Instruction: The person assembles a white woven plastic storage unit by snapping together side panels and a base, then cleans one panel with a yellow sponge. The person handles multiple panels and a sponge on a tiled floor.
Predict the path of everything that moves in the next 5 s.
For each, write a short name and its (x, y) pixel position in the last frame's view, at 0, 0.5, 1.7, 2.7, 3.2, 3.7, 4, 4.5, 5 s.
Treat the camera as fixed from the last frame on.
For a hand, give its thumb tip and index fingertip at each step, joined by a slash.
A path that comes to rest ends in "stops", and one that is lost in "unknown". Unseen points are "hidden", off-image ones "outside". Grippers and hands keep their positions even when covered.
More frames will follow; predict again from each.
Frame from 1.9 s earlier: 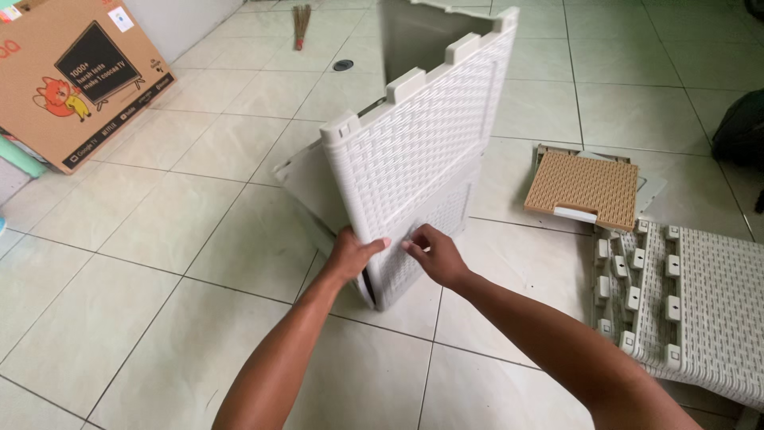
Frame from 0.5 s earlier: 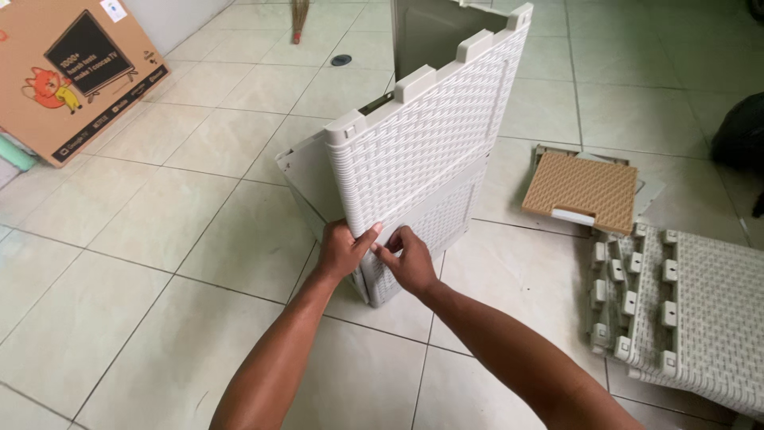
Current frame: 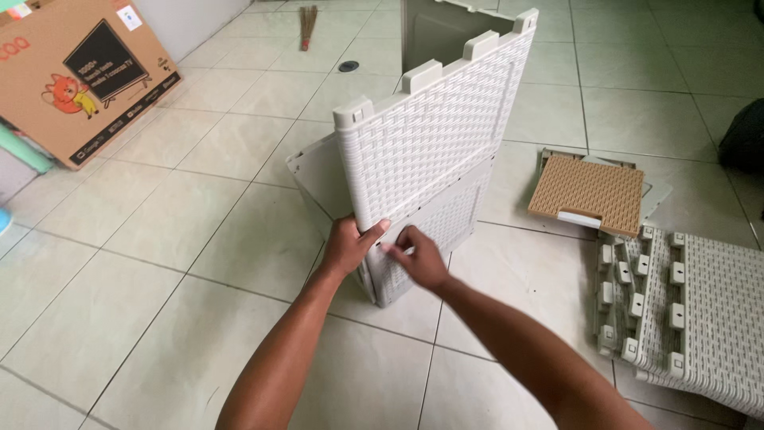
white woven side panel: (436, 131) (410, 138) (360, 161) (353, 161) (354, 173) (358, 149) (391, 119) (408, 125) (502, 151)
smooth pale grey panel: (444, 32) (434, 30) (440, 53) (435, 53) (448, 58) (544, 79) (602, 148) (626, 224) (625, 191)
white plastic shelf tray: (322, 177) (297, 179) hidden hidden hidden hidden (301, 211) stops
white woven storage unit: (412, 233) (391, 246) (379, 265) (377, 264) (391, 252) stops
left hand: (387, 222)/(381, 218) (358, 248)/(355, 233) (306, 220)/(279, 221) (286, 210)/(269, 205) (285, 215)/(268, 211) (303, 200)/(287, 202) (344, 182)/(334, 187) (368, 182)/(357, 187) (435, 192)/(422, 201)
right hand: (385, 248)/(402, 247) (459, 204)/(472, 196) (456, 192)/(470, 174) (490, 154)/(464, 167) (494, 52)/(475, 72) (607, 59)/(605, 45) (614, 181)/(611, 164) (602, 257)/(607, 233) (634, 204)/(581, 214)

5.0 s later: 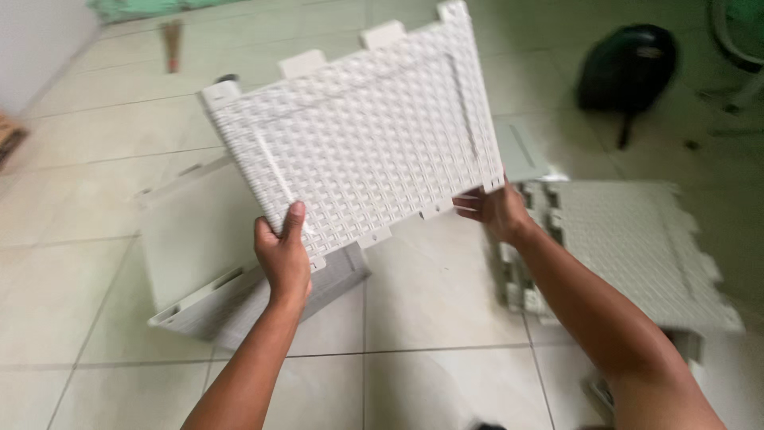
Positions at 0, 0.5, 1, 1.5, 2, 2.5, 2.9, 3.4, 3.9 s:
white woven side panel: (364, 143) (507, 197) (687, 285) (520, 303) stops
white plastic shelf tray: (203, 233) (203, 233) (203, 233) (250, 212) (264, 203) (305, 190) (313, 183) (317, 167) (310, 173)
white woven storage unit: (251, 281) (251, 281) (251, 281) (266, 258) (278, 248) (305, 233) (315, 229) (329, 214) (322, 221)
left hand: (296, 202)/(291, 213) (418, 223)/(408, 223) (387, 245)/(379, 230) (206, 253)/(171, 236) (217, 283)/(206, 260) (250, 250)/(222, 245) (245, 244)/(234, 227) (276, 247)/(263, 232) (273, 248)/(258, 227)
right hand: (498, 166)/(463, 184) (602, 200)/(584, 215) (745, 273)/(737, 289) (606, 223)/(634, 227) (329, 233)/(355, 226) (397, 230)/(405, 230) (407, 228)/(394, 242) (426, 199)/(423, 204) (393, 236)/(410, 223)

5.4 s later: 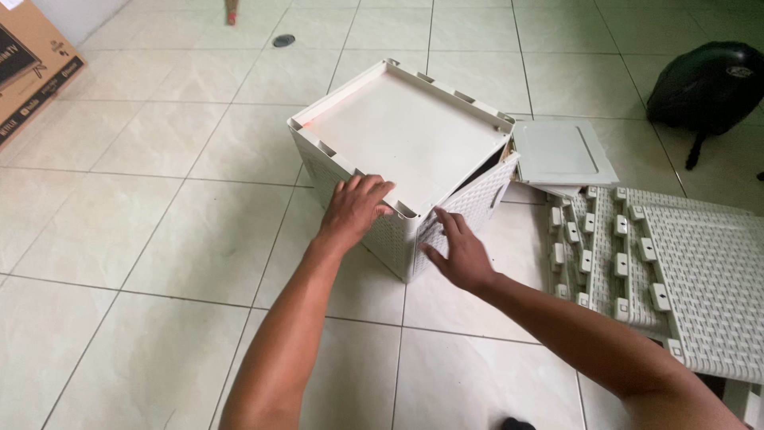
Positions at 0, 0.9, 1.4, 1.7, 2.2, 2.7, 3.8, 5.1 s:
white plastic shelf tray: (400, 134) (368, 146) (369, 148) (371, 153) (365, 149) (365, 150) (365, 152) (384, 139)
white woven storage unit: (402, 179) (365, 193) (368, 193) (370, 198) (365, 193) (366, 196) (365, 198) (390, 193)
left hand: (391, 212)/(391, 188) (443, 206)/(433, 196) (445, 202)/(432, 198) (448, 206)/(435, 199) (451, 215)/(441, 195) (450, 217)/(440, 200) (448, 216)/(438, 199) (338, 194)/(324, 178)
right hand: (425, 246)/(439, 209) (452, 213)/(464, 187) (453, 211)/(462, 191) (457, 212)/(469, 180) (456, 216)/(457, 181) (452, 217)/(458, 191) (452, 220)/(459, 190) (477, 199)/(479, 193)

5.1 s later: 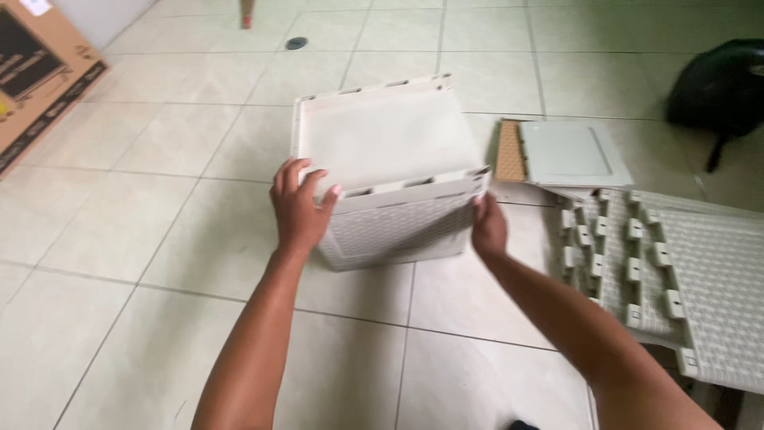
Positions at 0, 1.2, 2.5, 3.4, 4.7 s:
white plastic shelf tray: (384, 137) (405, 142) (404, 143) (403, 141) (352, 154)
white woven storage unit: (390, 191) (415, 192) (415, 192) (410, 190) (355, 200)
left hand: (337, 191)/(323, 175) (354, 236)/(351, 216) (354, 232)/(351, 215) (357, 238)/(332, 198) (348, 204)/(312, 202)
right hand: (478, 199)/(481, 192) (369, 234)/(374, 240) (367, 232)/(374, 239) (492, 186)/(516, 157) (451, 216)/(460, 200)

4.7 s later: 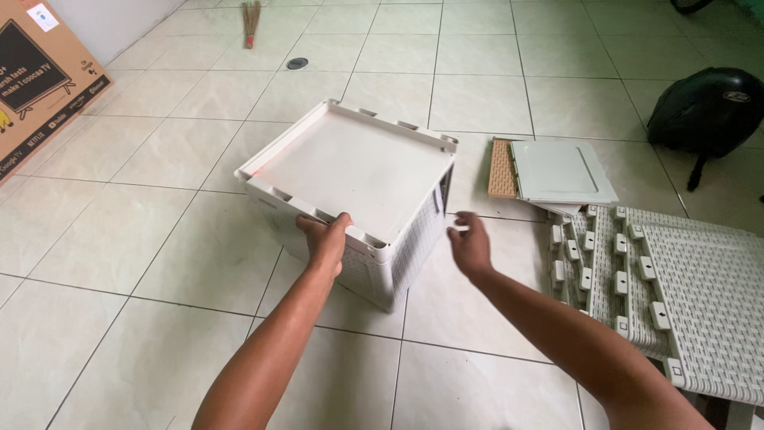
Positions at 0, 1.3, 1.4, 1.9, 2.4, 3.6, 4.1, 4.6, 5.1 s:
white plastic shelf tray: (352, 171) (386, 165) (378, 171) (331, 170) stops
white woven storage unit: (355, 215) (379, 214) (370, 218) (334, 221) (332, 217) (333, 213) (334, 211) (328, 218) (333, 218)
left hand: (348, 220)/(312, 217) (311, 223)/(293, 212) (315, 218)/(295, 212) (320, 241)/(321, 229) (313, 266)/(304, 241) (317, 265)/(296, 251) (320, 264)/(295, 248) (292, 258)/(268, 237) (325, 237)/(316, 217)
right hand: (450, 232)/(458, 216) (431, 269)/(457, 239) (410, 277)/(438, 243) (339, 302)/(335, 259) (329, 260)/(319, 231) (321, 256)/(312, 238) (320, 256)/(312, 239) (415, 192)/(428, 177) (432, 202)/(435, 181)

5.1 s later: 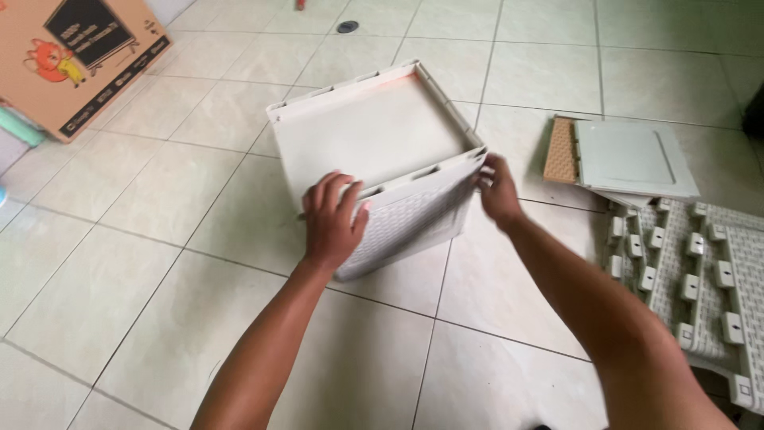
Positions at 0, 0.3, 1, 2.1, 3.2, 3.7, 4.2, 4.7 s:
white plastic shelf tray: (372, 135) (351, 153) (355, 154) (349, 153) (373, 127) (620, 157) outside outside
white woven storage unit: (382, 185) (360, 200) (373, 200) (361, 208) (382, 226) stops
left hand: (365, 207)/(358, 186) (434, 216)/(429, 185) (448, 196)/(441, 190) (386, 173)/(372, 161) (285, 170)/(283, 153) (467, 186)/(452, 156) (503, 239)/(509, 217) (510, 226)/(513, 202)
right hand: (474, 181)/(480, 159) (448, 210)/(455, 185) (447, 201)/(450, 193) (473, 191)/(456, 185) (493, 153)/(483, 163) (699, 241)/(710, 244) outside outside

